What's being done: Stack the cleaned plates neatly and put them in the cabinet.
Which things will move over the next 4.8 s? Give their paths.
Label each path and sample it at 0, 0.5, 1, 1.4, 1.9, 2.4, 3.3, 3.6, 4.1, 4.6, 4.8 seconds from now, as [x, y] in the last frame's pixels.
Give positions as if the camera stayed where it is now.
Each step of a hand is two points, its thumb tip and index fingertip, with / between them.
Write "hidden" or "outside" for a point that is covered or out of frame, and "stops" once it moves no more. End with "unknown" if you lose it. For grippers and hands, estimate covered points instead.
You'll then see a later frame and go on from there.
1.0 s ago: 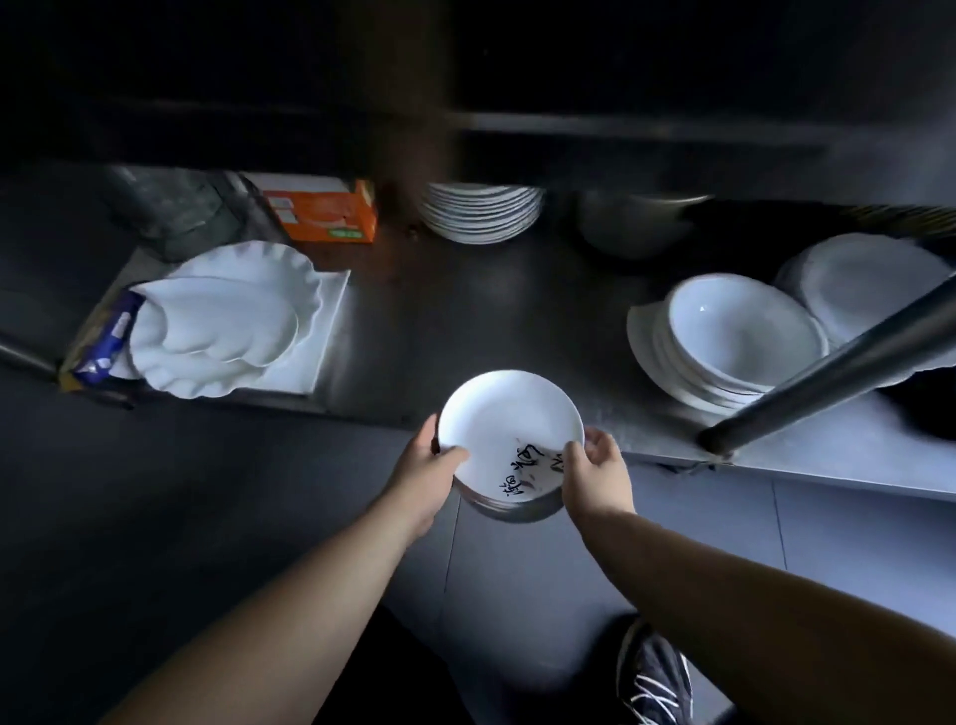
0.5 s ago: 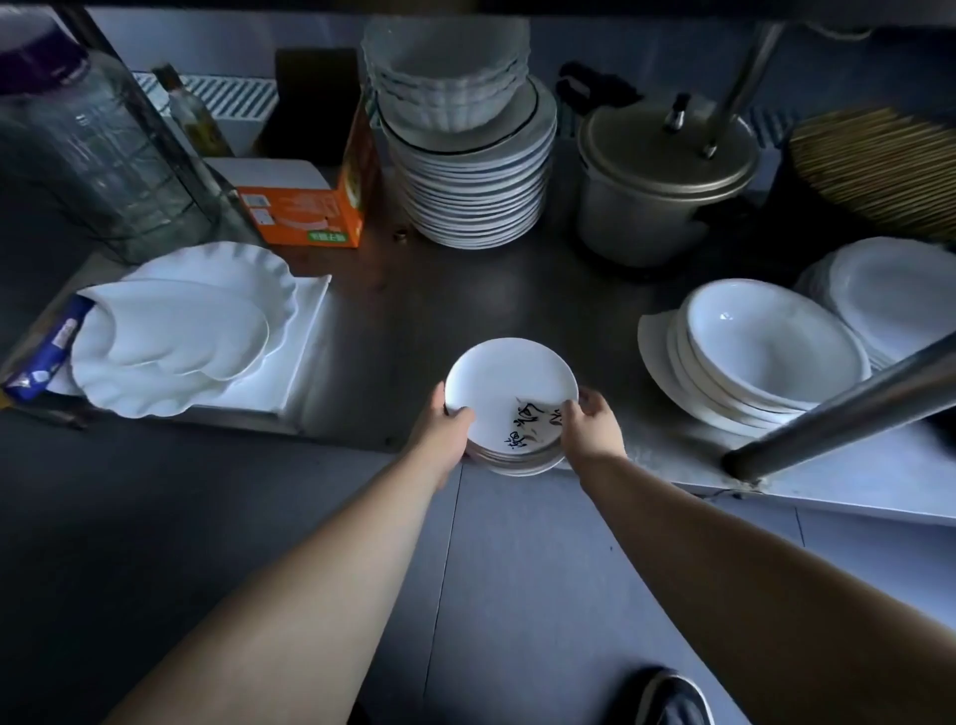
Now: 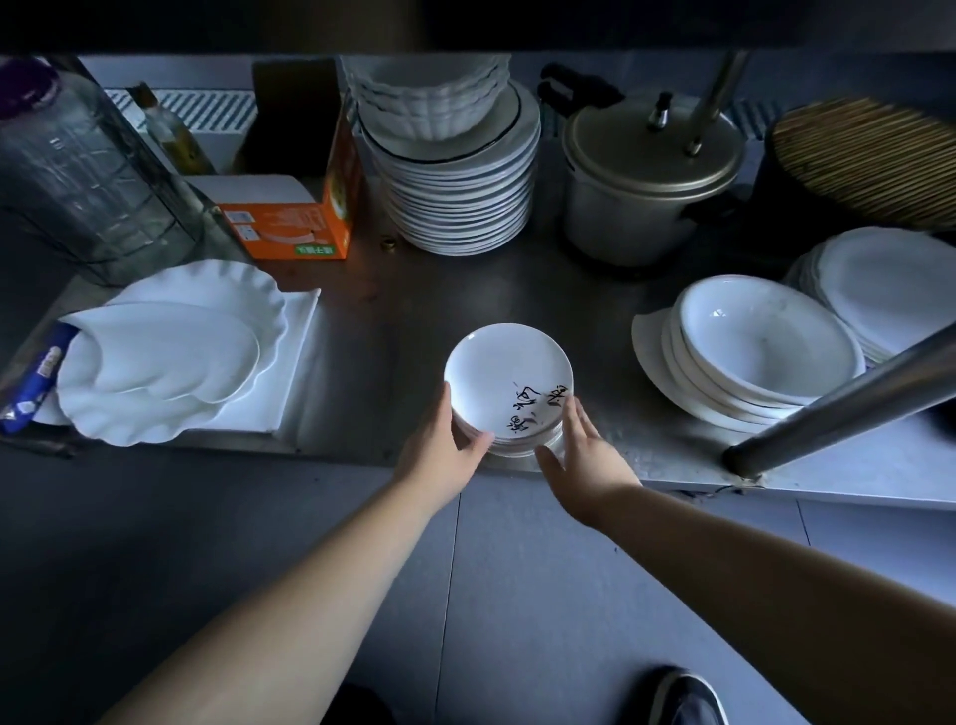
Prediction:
stack of white plates with calligraphy: [509, 386] [508, 359] [512, 372] stops
left hand: [489, 432]/[456, 379] [484, 418]/[452, 354] [501, 570]/[442, 525] unknown
right hand: [542, 446]/[569, 393] [549, 429]/[566, 359] [725, 521]/[723, 455] unknown

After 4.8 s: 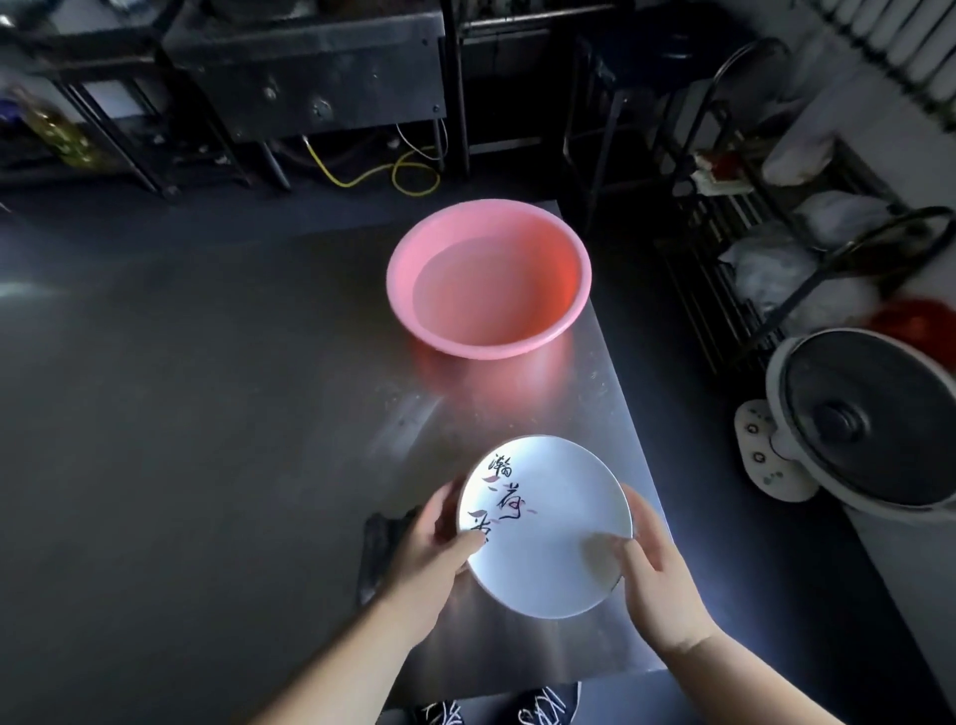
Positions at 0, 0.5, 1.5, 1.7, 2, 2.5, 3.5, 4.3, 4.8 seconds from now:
stack of white plates with calligraphy: [545, 526] [364, 631] outside outside outside outside outside outside outside
left hand: [484, 544]/[473, 482] [276, 712]/[265, 613] outside unknown
right hand: [621, 547]/[598, 485] [426, 645]/[404, 562] outside outside outside outside outside outside outside

